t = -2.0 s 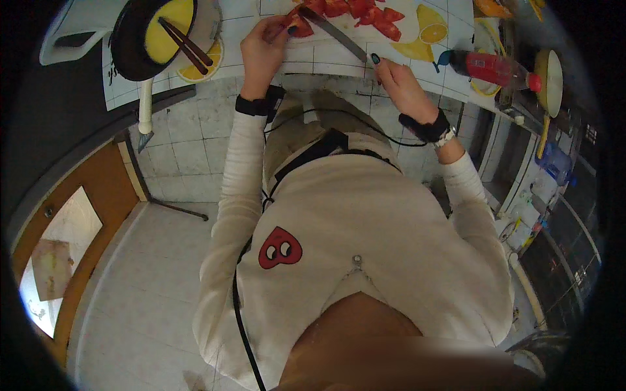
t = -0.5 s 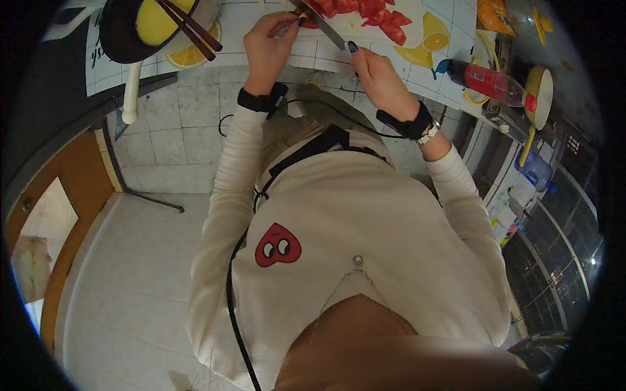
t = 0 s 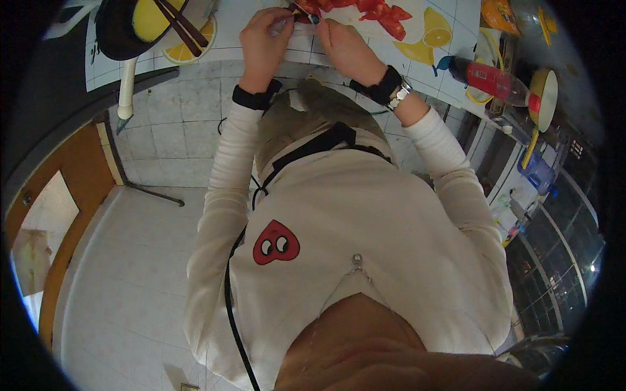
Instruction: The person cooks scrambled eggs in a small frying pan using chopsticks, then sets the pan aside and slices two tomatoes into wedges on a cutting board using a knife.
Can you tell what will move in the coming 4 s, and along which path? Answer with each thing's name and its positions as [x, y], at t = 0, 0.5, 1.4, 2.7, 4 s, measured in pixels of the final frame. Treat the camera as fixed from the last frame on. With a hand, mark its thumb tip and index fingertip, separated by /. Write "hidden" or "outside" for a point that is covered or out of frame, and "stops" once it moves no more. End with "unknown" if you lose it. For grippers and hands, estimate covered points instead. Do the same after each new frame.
kitchen knife: [305, 13] [290, 7] outside outside outside
small tomato stem scrap: [298, 17] [299, 19] [216, 119] hidden hidden
left hand: [292, 20]/[289, 10] [294, 25]/[287, 17] [216, 126]/[208, 124] [237, 74]/[237, 64] outside
right hand: [330, 46]/[329, 35] [329, 47]/[329, 38] [372, 45]/[364, 44] [392, 31]/[377, 35] outside

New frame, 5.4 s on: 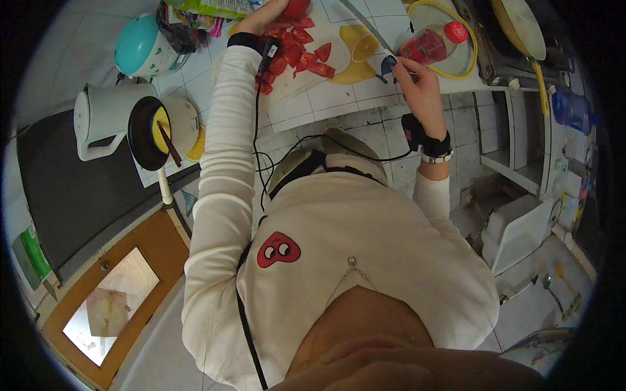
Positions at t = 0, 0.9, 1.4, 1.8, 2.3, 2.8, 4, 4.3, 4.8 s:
kitchen knife: [366, 23] [345, 43] [325, 66] [281, 94] [267, 104] [252, 96] [256, 103] [261, 100] [261, 98]
tomato half: [295, 9] [257, 80] [249, 99] [255, 102] [259, 98] [264, 98] [265, 99] [269, 98] [272, 97]
left hand: outside [245, 82]/[253, 68] [267, 105]/[234, 88] [262, 119]/[239, 92] [266, 115]/[244, 100] [267, 116]/[247, 101] [250, 113]/[245, 105] [256, 113]/[249, 104] [256, 112]/[251, 103]
right hand: [394, 67]/[393, 61] [371, 73]/[371, 66] [351, 92]/[351, 82] [314, 115]/[316, 113] [300, 129]/[306, 125] [282, 118]/[291, 120] [294, 123]/[302, 124] [291, 120]/[299, 121] [288, 116]/[296, 112]

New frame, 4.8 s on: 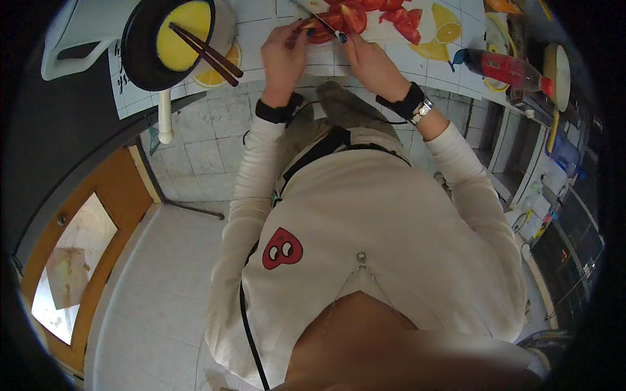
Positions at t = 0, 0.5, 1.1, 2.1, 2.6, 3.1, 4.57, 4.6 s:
kitchen knife: [320, 20] [335, 35] [340, 37] [344, 51] [339, 37] [333, 34] outside outside
tomato half: [329, 23] [335, 26] [354, 30] [354, 30] [354, 30] [354, 30] hidden hidden
small tomato stem scrap: [301, 31] [312, 33] [318, 34] [330, 44] [336, 43] [332, 44] hidden hidden
left hand: [304, 33]/[300, 22] [311, 39]/[309, 28] [315, 40]/[313, 32] [324, 48]/[323, 38] [331, 49]/[327, 39] [328, 48]/[318, 40] [253, 179]/[251, 179] [251, 175]/[249, 175]
right hand: [349, 49]/[354, 48] [371, 72]/[371, 76] [367, 72]/[369, 75] [362, 75]/[367, 77] [354, 62]/[358, 58] [360, 63]/[361, 58] [450, 30]/[436, 33] [450, 29]/[436, 31]

